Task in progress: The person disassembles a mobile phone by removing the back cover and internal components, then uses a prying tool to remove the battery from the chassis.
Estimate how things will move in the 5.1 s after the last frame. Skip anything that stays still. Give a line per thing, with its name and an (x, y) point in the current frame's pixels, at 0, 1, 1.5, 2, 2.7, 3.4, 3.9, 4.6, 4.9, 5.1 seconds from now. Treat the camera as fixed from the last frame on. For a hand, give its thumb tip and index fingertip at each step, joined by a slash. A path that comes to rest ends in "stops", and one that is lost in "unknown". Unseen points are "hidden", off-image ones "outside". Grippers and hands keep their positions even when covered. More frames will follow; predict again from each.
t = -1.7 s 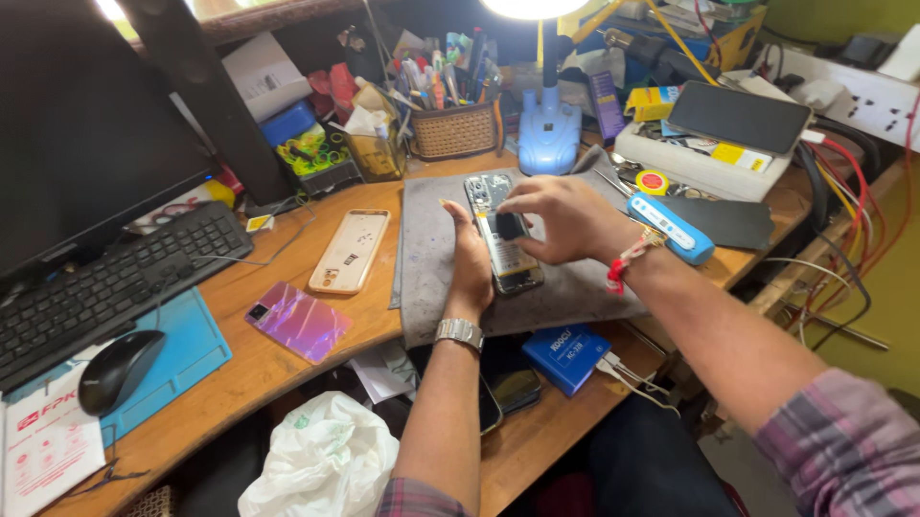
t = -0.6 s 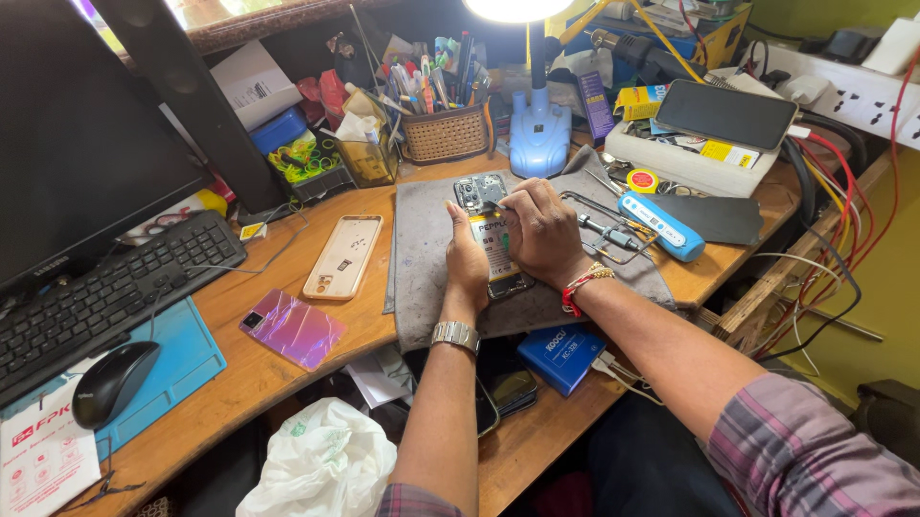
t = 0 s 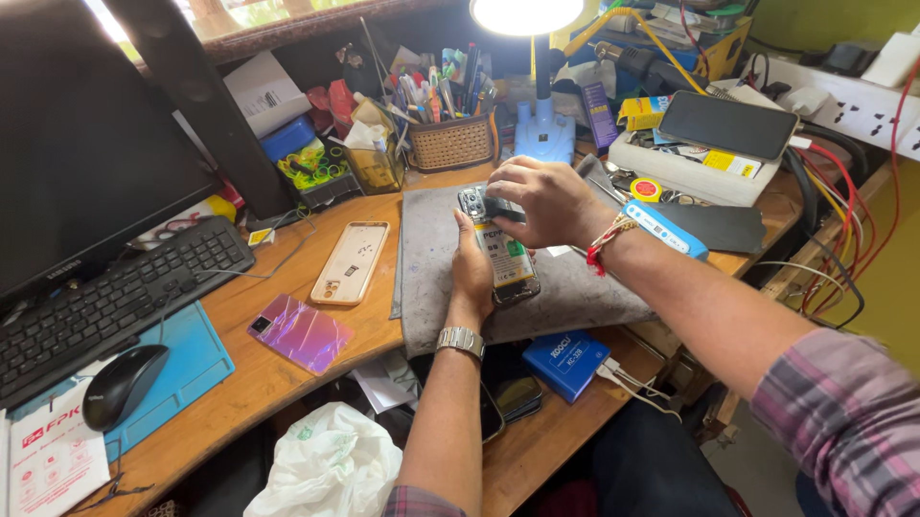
precision screwdriver: (611, 242) (611, 242) (611, 242) (611, 242) (564, 216) (495, 178) (486, 185) stops
right hand: (496, 222)/(493, 197) (496, 227)/(470, 180) (566, 193)/(565, 187) (598, 194)/(603, 191) (584, 198)/(567, 182) (497, 168)/(494, 146) (488, 177)/(471, 159) (495, 172)/(477, 151) (487, 172)/(473, 151) (483, 172)/(470, 156)

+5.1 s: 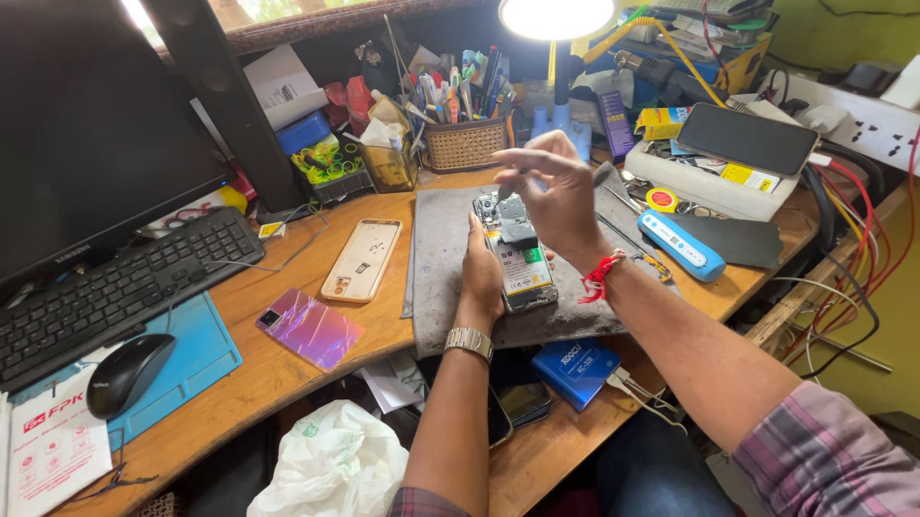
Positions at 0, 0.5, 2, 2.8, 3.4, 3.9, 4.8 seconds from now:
precision screwdriver: (510, 182) (506, 179) (551, 161) (561, 192) (566, 189) (568, 191) (552, 203)
left hand: (473, 216)/(522, 218) (473, 216)/(523, 217) (460, 216)/(521, 214) (444, 215)/(521, 206) (452, 211)/(526, 214) (459, 210)/(526, 211) (463, 208)/(524, 211)
right hand: (506, 171)/(494, 154) (511, 168)/(498, 147) (553, 152)/(567, 115) (560, 175)/(569, 150) (570, 173)/(582, 146) (576, 173)/(588, 148) (529, 216)/(531, 214)

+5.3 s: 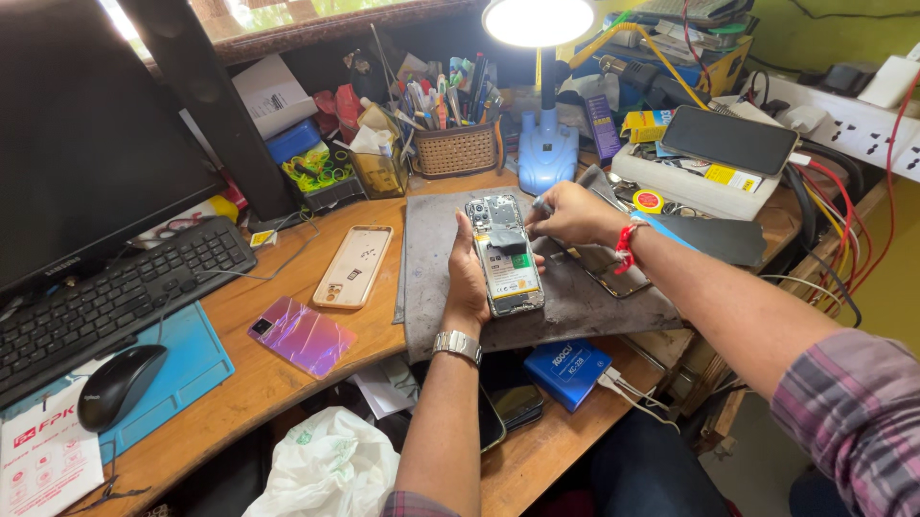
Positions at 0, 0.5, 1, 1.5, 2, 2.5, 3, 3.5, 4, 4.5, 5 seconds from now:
opened smartphone chassis with battery: (505, 254) (501, 253) (506, 254) (505, 255) (501, 254) (500, 252) (471, 224) (504, 256) (505, 251) (517, 250) (510, 254)
precision screwdriver: (540, 210) (630, 102) (602, 224) (662, 189) (714, 253) (767, 282) (320, 248) (392, 247) (476, 246) (572, 246) (568, 218)
motherboard cover plate with black film: (503, 223) (495, 221) (504, 223) (501, 224) (497, 223) (491, 220) (471, 218) (492, 228) (498, 220) (518, 217) (520, 213)
left hand: (454, 216)/(523, 222) (443, 219)/(504, 208) (453, 217)/(513, 210) (452, 219)/(514, 212) (447, 219)/(511, 212) (448, 220)/(509, 215) (433, 226)/(507, 229) (448, 227)/(508, 216) (451, 219)/(516, 213) (453, 215)/(527, 217) (448, 220)/(518, 217)
right hand: (532, 229)/(527, 227) (596, 130)/(597, 135) (600, 256)/(608, 251) (631, 220)/(640, 217) (691, 290)/(693, 295) (733, 295)/(741, 286) (325, 255)/(332, 252) (618, 259)/(620, 253) (859, 391)/(843, 369) (536, 256)/(546, 219) (552, 202)/(554, 191)

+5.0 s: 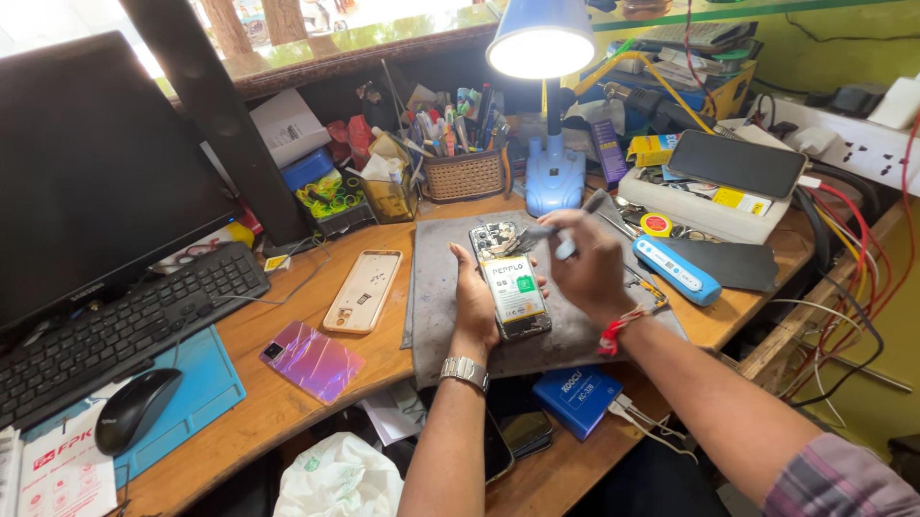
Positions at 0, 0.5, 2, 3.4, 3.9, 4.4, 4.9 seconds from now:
precision screwdriver: (565, 246) (585, 217) (555, 239) (556, 325) (550, 325) (552, 341) (554, 344)
motherboard cover plate with black film: (517, 241) (561, 250) hidden (562, 253) stops
right hand: (549, 230)/(551, 219) (570, 230)/(582, 222) (532, 253)/(534, 252) (542, 327)/(537, 317) (541, 327)/(534, 309) (546, 332)/(530, 311) (552, 326)/(534, 315)

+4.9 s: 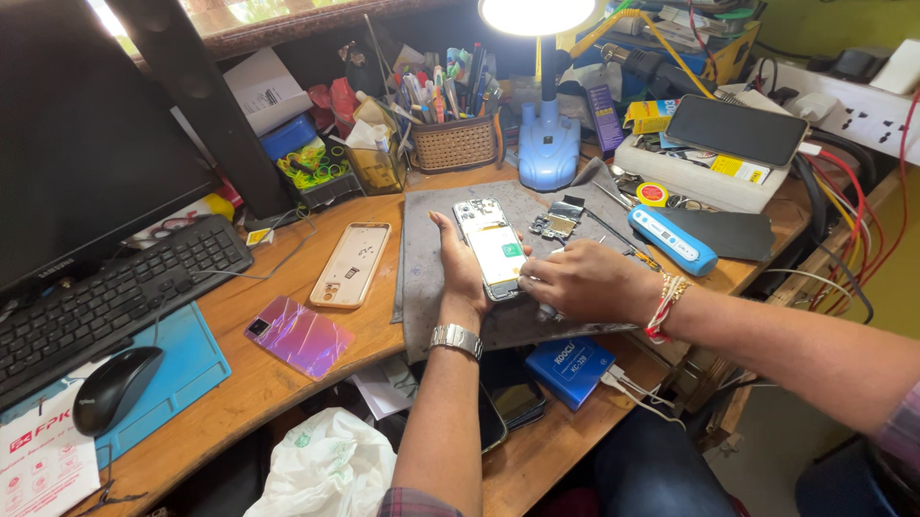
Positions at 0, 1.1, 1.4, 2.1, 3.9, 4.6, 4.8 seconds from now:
opened smartphone chassis with battery: (493, 250) (496, 251) (498, 248) (498, 247) (505, 267) stops
precision screwdriver: (548, 310) (550, 309) (599, 239) (627, 267) (534, 254) (573, 242) (546, 253)
small black phone speaker module: (506, 289) (532, 231) (542, 209) (575, 275) hidden (568, 258) (568, 258)
left hand: (430, 217)/(500, 212) (438, 213)/(504, 219) (429, 218)/(505, 210) (422, 220)/(507, 210) (215, 358)/(181, 346) (114, 430)/(41, 455) (184, 386)/(133, 383)
right hand: (546, 293)/(528, 282) (543, 280)/(544, 273) (578, 214)/(580, 214) (604, 276)/(604, 271) (522, 281)/(525, 266) (575, 259)/(567, 238) (529, 276)/(545, 250)

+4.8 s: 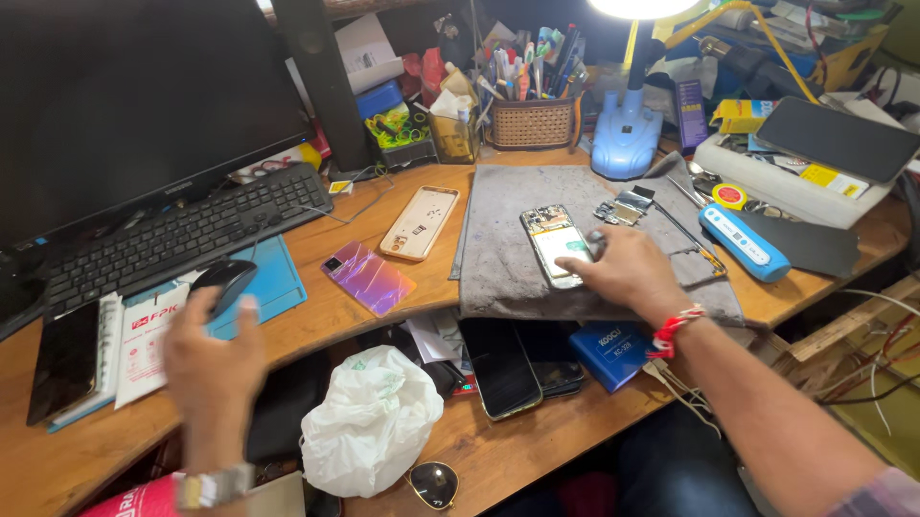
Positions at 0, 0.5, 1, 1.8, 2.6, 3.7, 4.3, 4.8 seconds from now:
opened smartphone chassis with battery: (558, 246) (558, 246) (552, 244) (536, 211) (535, 212) (544, 211) (516, 214) (514, 213)
precision screwdriver: (595, 240) (632, 225) (654, 231) stops
left hand: (249, 306)/(209, 297) (501, 319)/(493, 296) (515, 246)/(497, 223) (476, 187)/(547, 183) (481, 187)/(549, 183) (485, 192)/(562, 194) (458, 195)/(525, 186) (463, 195)/(523, 187)
right hand: (575, 259)/(595, 237) (629, 233)/(628, 213) (542, 273)/(587, 213) (548, 185)/(550, 180) (536, 203)/(530, 195) (580, 174)/(584, 179) (545, 219)/(540, 203) (527, 232)/(541, 214)

